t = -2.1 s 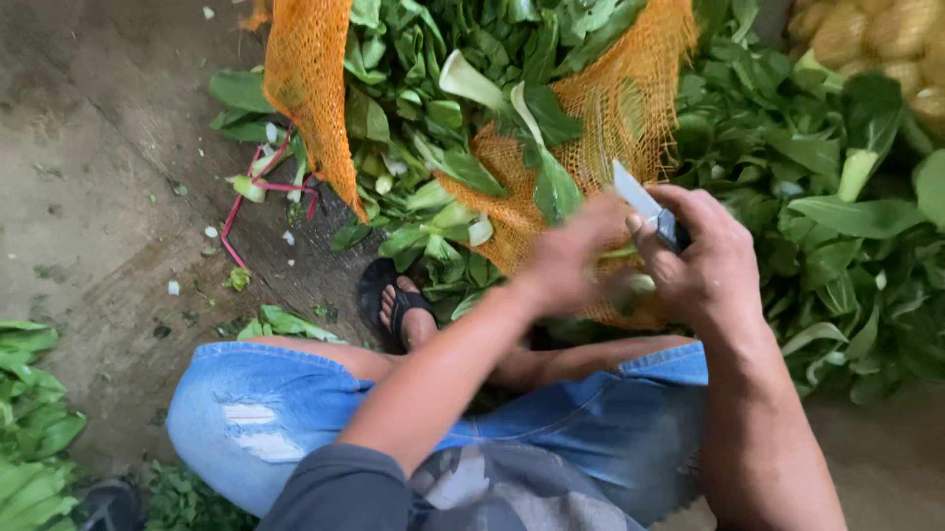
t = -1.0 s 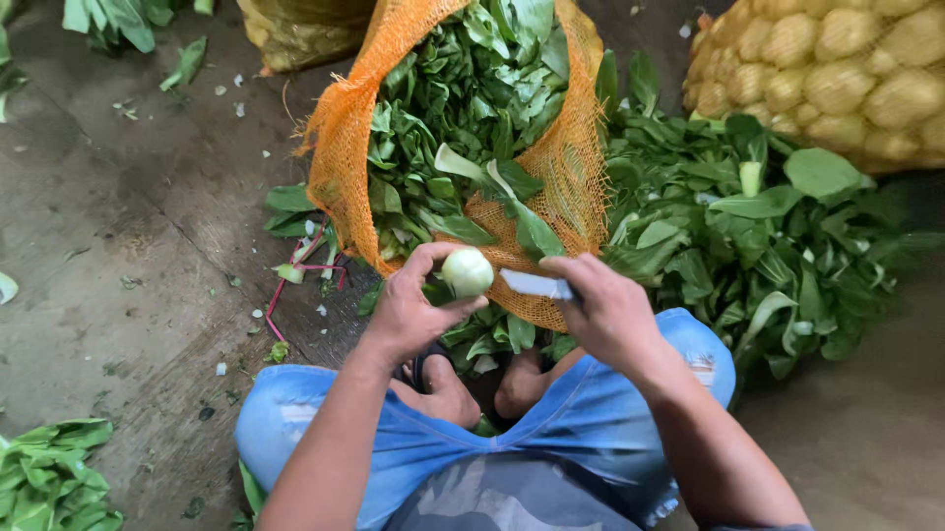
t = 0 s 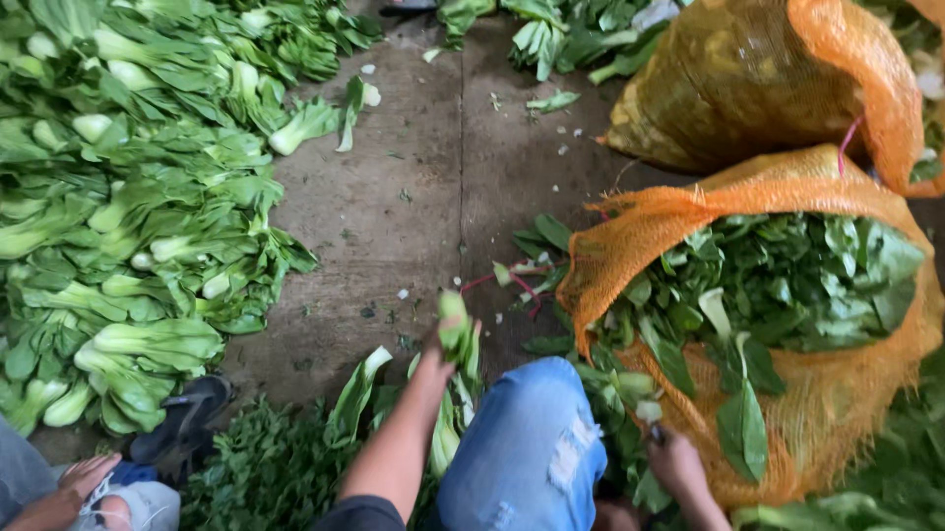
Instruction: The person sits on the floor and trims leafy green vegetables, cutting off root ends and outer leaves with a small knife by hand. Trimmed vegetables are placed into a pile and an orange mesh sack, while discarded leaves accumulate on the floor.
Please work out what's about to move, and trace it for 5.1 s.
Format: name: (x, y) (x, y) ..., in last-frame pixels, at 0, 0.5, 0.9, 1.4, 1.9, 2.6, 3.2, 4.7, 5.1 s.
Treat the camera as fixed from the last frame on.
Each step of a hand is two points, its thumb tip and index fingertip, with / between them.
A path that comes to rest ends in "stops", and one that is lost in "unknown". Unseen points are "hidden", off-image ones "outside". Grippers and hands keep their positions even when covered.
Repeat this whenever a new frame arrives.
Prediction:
small knife with dark handle: (654, 432) (629, 375) (637, 395) (632, 383) (664, 393) (727, 499) (689, 507) (765, 484) outside
bok choy head: hidden hidden (608, 412) (608, 397) (636, 407) (689, 444) (678, 479) (704, 471) (742, 498)
right hand: (639, 422)/(648, 417) (637, 383)/(642, 350) (652, 414)/(652, 397) (637, 401)/(646, 369) (660, 415)/(671, 401) (727, 514)/(739, 483) outside/(714, 500) (707, 501)/(710, 453) outside/(755, 471)

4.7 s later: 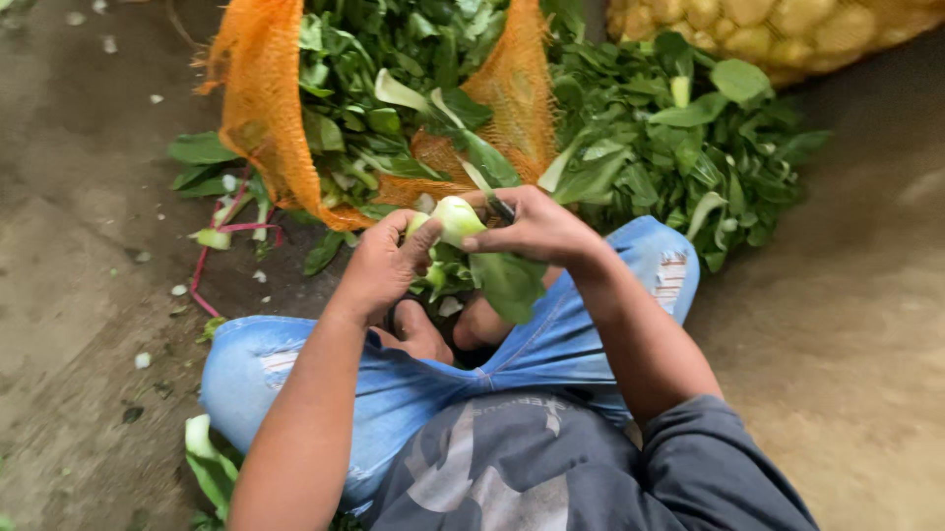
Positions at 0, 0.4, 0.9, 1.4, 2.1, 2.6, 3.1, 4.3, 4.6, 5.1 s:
small knife with dark handle: (492, 199) (536, 214) (477, 230) (495, 241) (515, 218) (479, 196) (473, 163) (307, 40) (388, 25) (496, 153)
bok choy head: (461, 229) (486, 226) (450, 237) (445, 238) (448, 240) (181, 314) hidden hidden hidden hidden
bunch of leafy greens: hidden hidden hidden hidden hidden hidden hidden (339, 41) (308, 36) (440, 207)
left hand: (428, 218)/(432, 230) (475, 246)/(453, 192) (464, 251)/(442, 207) (465, 258)/(438, 207) (466, 269)/(448, 216) (82, 322)/(108, 291) outside (246, 141)/(225, 114) (230, 137)/(208, 112) (350, 158)/(333, 137)
right hand: (470, 252)/(450, 213) (504, 241)/(479, 197) (463, 250)/(471, 198) (509, 246)/(490, 201) (514, 228)/(510, 204) (471, 214)/(469, 186) (460, 176)/(471, 175) (330, 50)/(314, 35) (387, 51)/(360, 22) (477, 177)/(465, 159)

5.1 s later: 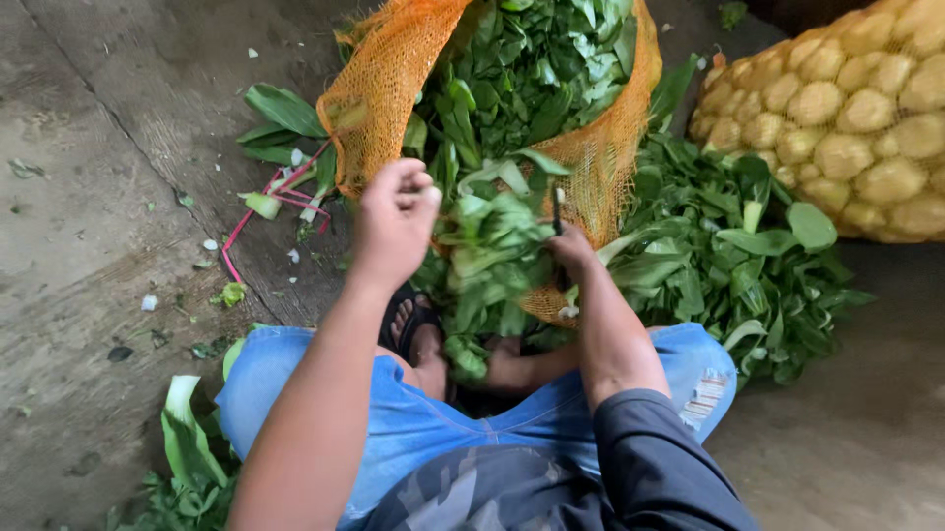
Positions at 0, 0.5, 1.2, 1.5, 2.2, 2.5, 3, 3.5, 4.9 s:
small knife with dark handle: (557, 218) (546, 222) (608, 239) (645, 282) (558, 322) (545, 312) (600, 286) (589, 301) (593, 318)
bunch of leafy greens: (495, 258) (502, 251) (504, 225) stops
bok choy head: hidden hidden (513, 177) (576, 241) (525, 288) (531, 303) (535, 313) (516, 288) (537, 319)
bok choy leaf with pale stalk: hidden hidden hidden hidden hidden hidden hidden (605, 327) (691, 304)
left hand: (436, 195)/(426, 169) (488, 259)/(494, 194) (491, 164)/(497, 160) (515, 251)/(519, 276) (548, 317)/(526, 250) (548, 329)/(534, 272) (552, 351)/(541, 277) (530, 314)/(519, 224) (539, 324)/(542, 256)
right hand: (532, 235)/(525, 213) (527, 240)/(525, 221) (563, 250)/(577, 198) (594, 286)/(621, 237) (573, 335)/(578, 296) (568, 334)/(572, 289) (603, 312)/(603, 300) (564, 324)/(577, 281) (568, 304)/(578, 282)

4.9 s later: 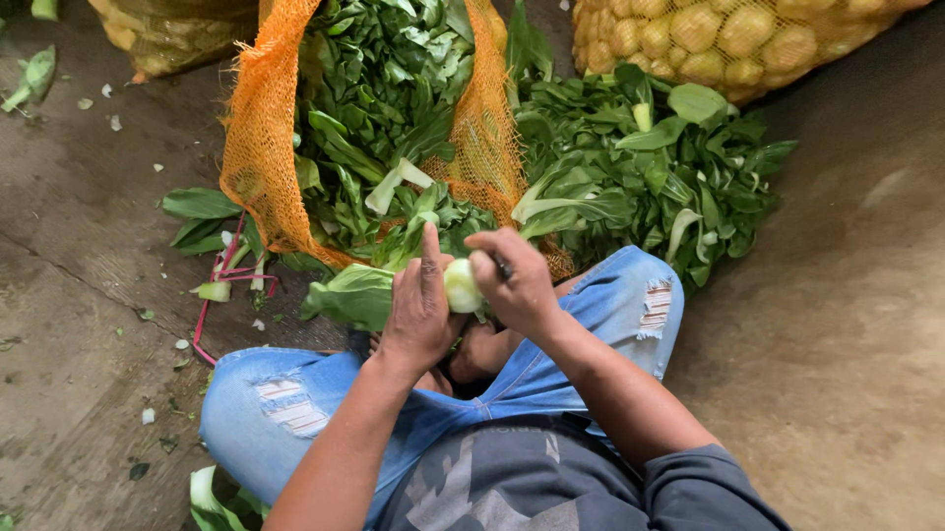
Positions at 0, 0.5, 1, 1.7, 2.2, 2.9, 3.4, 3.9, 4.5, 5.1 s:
small knife with dark handle: (499, 264) (472, 275) (582, 196) (471, 290) (558, 216) hidden hidden (403, 251) (400, 255) (452, 221)
bok choy head: (450, 286) (455, 297) (439, 283) (450, 285) (414, 246) (63, 386) (127, 480) hidden hidden hidden
left hand: (461, 291)/(421, 227) (472, 314)/(424, 232) (459, 300)/(436, 249) (466, 301)/(443, 258) (442, 257)/(403, 222) outside (35, 511)/(21, 528) outside (225, 245)/(208, 232) (395, 271)/(363, 212)
right hand: (471, 261)/(472, 237) (454, 293)/(460, 265) (551, 210)/(580, 179) (495, 297)/(483, 267) (570, 234)/(557, 214) unknown

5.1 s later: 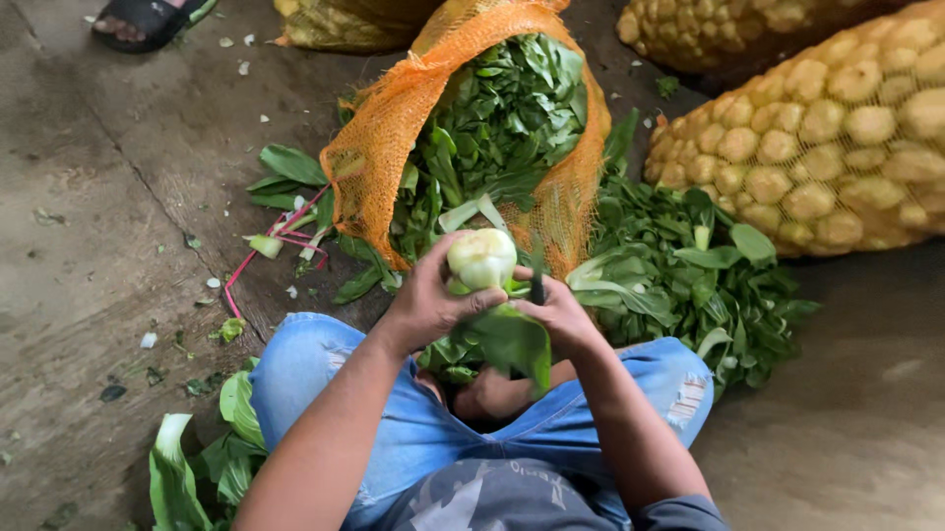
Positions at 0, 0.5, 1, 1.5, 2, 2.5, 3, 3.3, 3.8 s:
small knife with dark handle: (537, 273) (506, 311) (524, 320) (534, 329) (542, 318) (563, 340) (634, 336) (581, 321) (559, 324)
bok choy head: (487, 277) (484, 296) (494, 317) (492, 326) (492, 304) (527, 332) (585, 322) (547, 311) (543, 313)
bok choy leaf with pale stalk: hidden hidden hidden hidden hidden hidden (564, 243) (542, 241) (542, 241)
left hand: (500, 299)/(484, 237) (498, 326)/(485, 266) (499, 348)/(498, 290) (492, 361)/(505, 299) (514, 316)/(484, 270) (512, 350)/(527, 307) (565, 293)/(574, 227) (568, 342)/(559, 282) (554, 343)/(545, 284)
right hand: (514, 298)/(506, 276) (531, 322)/(520, 286) (537, 322)/(530, 297) (522, 352)/(511, 302) (524, 340)/(536, 274) (543, 369)/(537, 303) (586, 357)/(594, 302) (551, 345)/(555, 299) (577, 339)/(572, 303)

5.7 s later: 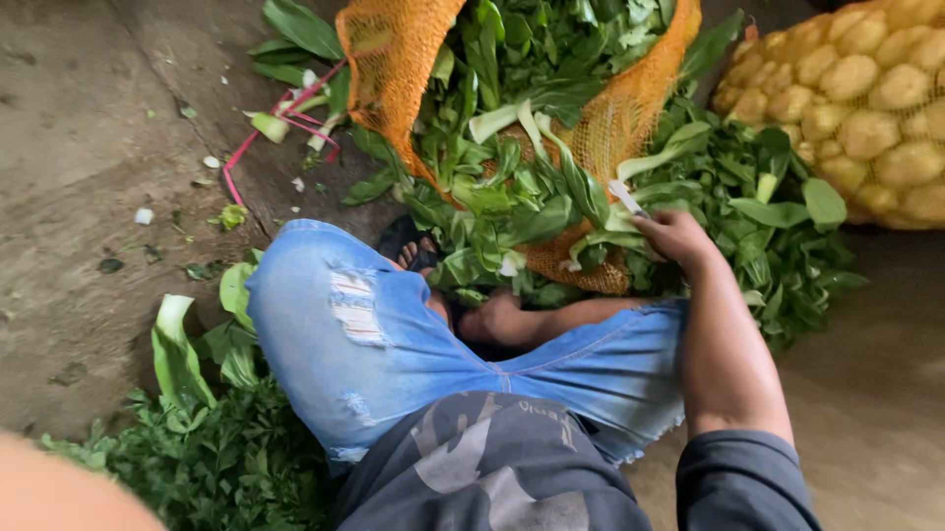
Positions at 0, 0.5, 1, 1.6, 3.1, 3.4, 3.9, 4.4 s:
small knife with dark handle: (628, 199) (471, 186) (635, 228) (581, 253) (634, 230) (559, 251) (609, 267) (664, 266)
bok choy head: hidden (490, 229) (544, 212) (515, 215) (515, 250) (524, 233) (575, 282) (639, 281)
bok choy leaf with pale stalk: hidden hidden hidden hidden (734, 227) (712, 224) hidden hidden
bok choy leaf with pale stalk: hidden hidden hidden hidden hidden hidden (510, 259) (534, 292)
right hand: (621, 213)/(633, 224) (491, 198)/(485, 178) (583, 237)/(588, 213) (573, 264)/(586, 248) (634, 255)/(652, 216) (531, 274)/(554, 206) (573, 286)/(575, 229) (639, 290)/(631, 244)

